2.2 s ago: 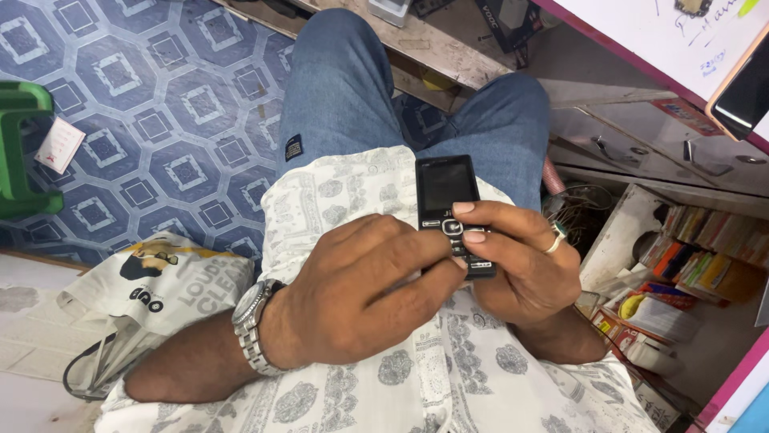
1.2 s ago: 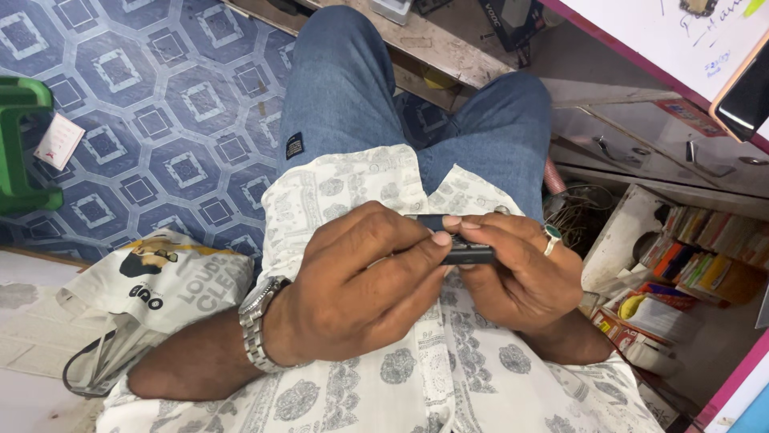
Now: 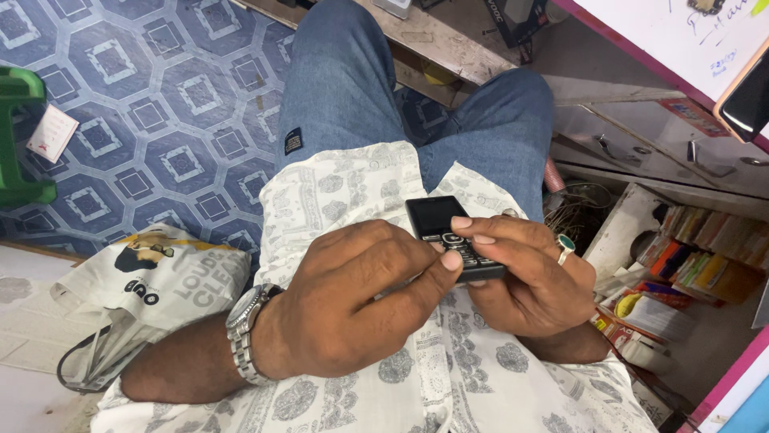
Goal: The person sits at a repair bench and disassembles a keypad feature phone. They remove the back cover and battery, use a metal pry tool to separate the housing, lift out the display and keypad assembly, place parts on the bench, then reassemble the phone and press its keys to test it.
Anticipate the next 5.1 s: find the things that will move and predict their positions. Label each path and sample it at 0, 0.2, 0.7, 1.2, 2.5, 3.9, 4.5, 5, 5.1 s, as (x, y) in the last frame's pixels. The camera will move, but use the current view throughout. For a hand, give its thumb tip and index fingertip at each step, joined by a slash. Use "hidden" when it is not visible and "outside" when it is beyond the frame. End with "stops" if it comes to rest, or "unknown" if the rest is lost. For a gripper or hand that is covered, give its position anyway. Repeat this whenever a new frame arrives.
black phone front housing with keypad: (451, 237) (451, 239) (449, 239) (447, 239) (435, 237) (431, 217) (364, 208) (315, 219) (311, 217)
green circuit board with display: hidden hidden hidden (447, 240) (436, 237) (431, 217) (364, 208) (315, 219) (311, 217)
left hand: (457, 282)/(460, 260) (455, 287)/(453, 268) (449, 280)/(458, 258) (427, 240)/(432, 213) (422, 236)/(423, 192) (423, 219)/(427, 184) (362, 197)/(371, 164) (313, 204)/(322, 169) (309, 202)/(318, 169)
right hand: (460, 263)/(481, 234) (466, 263)/(482, 231) (467, 262)/(481, 227) (482, 237)/(433, 225) (468, 216)/(420, 223) (456, 214)/(425, 189) (468, 119)/(461, 103) unknown

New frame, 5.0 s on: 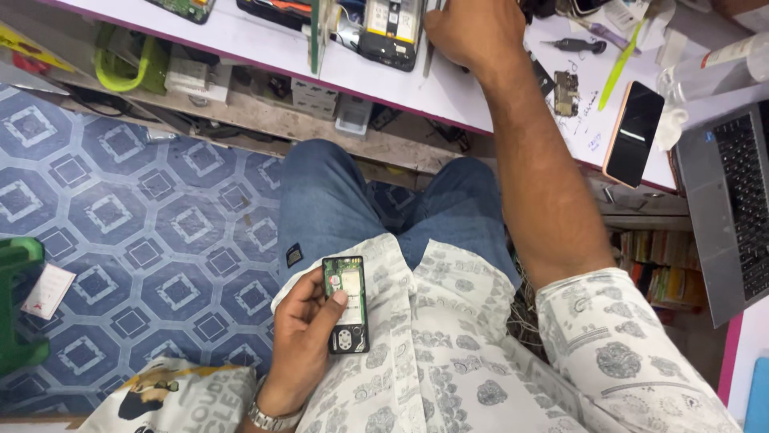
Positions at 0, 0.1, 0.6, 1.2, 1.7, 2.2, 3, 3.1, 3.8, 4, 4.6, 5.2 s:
black phone front housing with keypad: (346, 304) (342, 304) (351, 298) (415, 292) (473, 282) (450, 269) (453, 273) (453, 273) (455, 275) (452, 272) (431, 260) (429, 259)
green circuit board with display: (346, 304) (342, 304) (352, 298) (416, 292) (473, 282) (450, 269) (452, 273) (453, 273) (455, 275) (452, 272) (432, 260) (430, 259)
metal tweezers (pry tool): (431, 42) (431, 42) (456, 12) (530, 207) (569, 286) (525, 306) (531, 313) (527, 311) (522, 271) (526, 277) (529, 318) (510, 296)
left hand: (343, 293)/(343, 264) (339, 292)/(340, 265) (348, 287)/(349, 262) (412, 286)/(411, 260) (467, 283)/(472, 250) (432, 260)/(449, 238) (435, 277)/(456, 247) (436, 277)/(457, 246) (434, 271)/(460, 251) (429, 268)/(455, 246) (406, 255)/(431, 233) (406, 255)/(428, 232)

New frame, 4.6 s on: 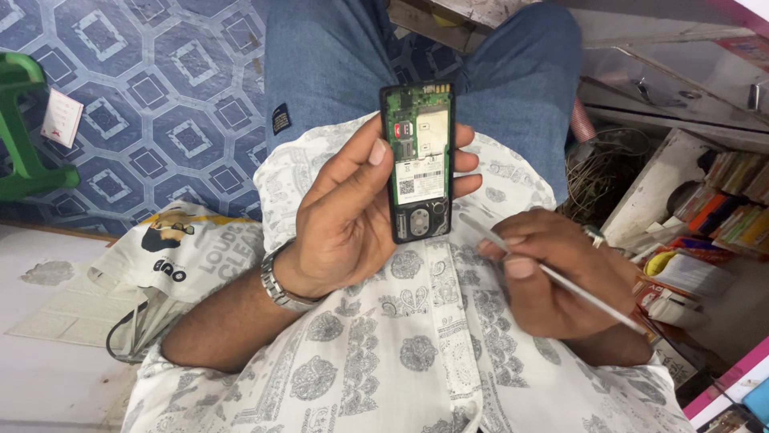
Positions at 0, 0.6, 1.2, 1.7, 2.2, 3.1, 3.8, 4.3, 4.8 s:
black phone front housing with keypad: (418, 162) (415, 161) (416, 162) (438, 173) (434, 205) (427, 172) (424, 176) (427, 173) (421, 166)
green circuit board with display: (419, 162) (416, 161) (417, 162) (438, 173) (434, 205) (427, 172) (426, 182) (426, 185) (427, 177)
metal tweezers (pry tool): (553, 274) (534, 236) (559, 208) (556, 205) (540, 150) (525, 245) (537, 193) (535, 186) (557, 146)
left hand: (377, 147)/(429, 116) (377, 148)/(425, 113) (376, 148)/(416, 103) (435, 217)/(376, 72) (443, 210)/(461, 151) (427, 181)/(421, 105) (398, 175)/(419, 104) (385, 138)/(447, 108) (396, 147)/(436, 101)
right hand: (520, 253)/(520, 238) (505, 226)/(497, 214) (558, 199)/(538, 204) (538, 177)/(497, 163) (559, 165)/(508, 115) (485, 216)/(487, 200) (519, 191)/(497, 183) (529, 182)/(506, 177) (520, 148)/(501, 154)

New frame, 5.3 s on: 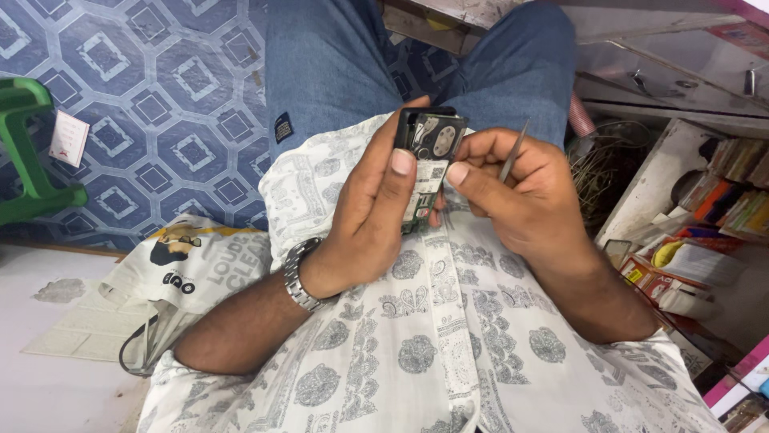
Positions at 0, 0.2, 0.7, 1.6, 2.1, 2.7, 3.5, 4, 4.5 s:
black phone front housing with keypad: (418, 162) (414, 159) (416, 158) (425, 173) (423, 177) (410, 147) outside hidden hidden
green circuit board with display: (430, 176) (429, 174) (429, 173) (514, 176) (552, 175) (563, 177) (574, 168) (591, 168) (597, 167)
metal tweezers (pry tool): (512, 156) (510, 160) (514, 156) (605, 144) (633, 145) (648, 144) (654, 153) (666, 158) (677, 156)
left hand: (402, 157)/(425, 105) (397, 152)/(423, 101) (391, 153)/(421, 103) (367, 151)/(420, 92) (325, 160)/(413, 66) (370, 146)/(406, 79) outside unknown
right hand: (462, 173)/(456, 161) (458, 178)/(452, 167) (454, 176)/(464, 153) (543, 172)/(550, 94) (578, 165)/(586, 85) (587, 170)/(599, 84) (602, 168)/(615, 101) (622, 168)/(634, 104) (628, 167)/(639, 106)

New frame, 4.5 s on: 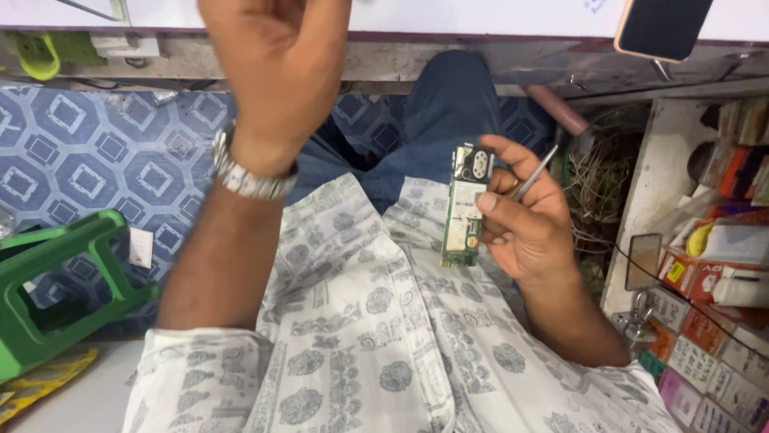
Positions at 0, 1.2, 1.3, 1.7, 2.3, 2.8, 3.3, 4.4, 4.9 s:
black phone front housing with keypad: hidden (297, 278) (292, 275) (259, 276) (255, 269) (252, 269) (257, 266) (229, 277) (258, 265)
green circuit board with display: (465, 206) (340, 264) (338, 261) (278, 274) (268, 267) (263, 278) (267, 276) (245, 274) (325, 240)
metal tweezers (pry tool): (530, 180) (421, 233) (418, 236) hidden hidden hidden hidden (425, 250) (398, 223)
right hand: (487, 201)/(487, 144) (370, 230)/(381, 187) (368, 231)/(376, 192) (387, 287)/(368, 270) (343, 325)/(315, 313) (327, 323)/(299, 315) (330, 322)/(302, 310) (413, 256)/(418, 250) (392, 235)/(384, 234)

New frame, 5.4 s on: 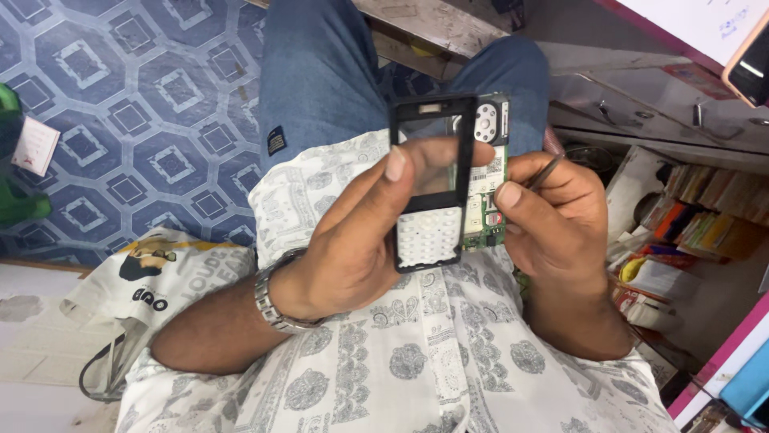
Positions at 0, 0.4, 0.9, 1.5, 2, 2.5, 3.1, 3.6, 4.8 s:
black phone front housing with keypad: (430, 183) (385, 130) (387, 140) (388, 160) (410, 157) (449, 185) (466, 189) (468, 187) (443, 168)
green circuit board with display: (484, 172) (502, 173) (455, 161) (542, 200) (556, 186) (578, 173) (600, 158) (596, 157) (586, 171)
metal tweezers (pry tool): (541, 177) (568, 184) (484, 209) (588, 164) (604, 159) (632, 149) (654, 160) (653, 161) hidden
left hand: (394, 153)/(479, 164) (433, 161)/(431, 109) (444, 168)/(423, 117) (436, 181)/(443, 137) (451, 179)/(460, 141) (490, 221)/(495, 174) (512, 230)/(514, 184) (509, 231)/(515, 182) (457, 184)/(481, 165)
right hand: (513, 192)/(500, 182) (533, 199)/(523, 187) (444, 210)/(487, 152) (616, 216)/(521, 184) (630, 209)/(541, 183) (639, 209)/(553, 165) (631, 219)/(554, 150) (617, 215)/(549, 145) (595, 225)/(571, 135)

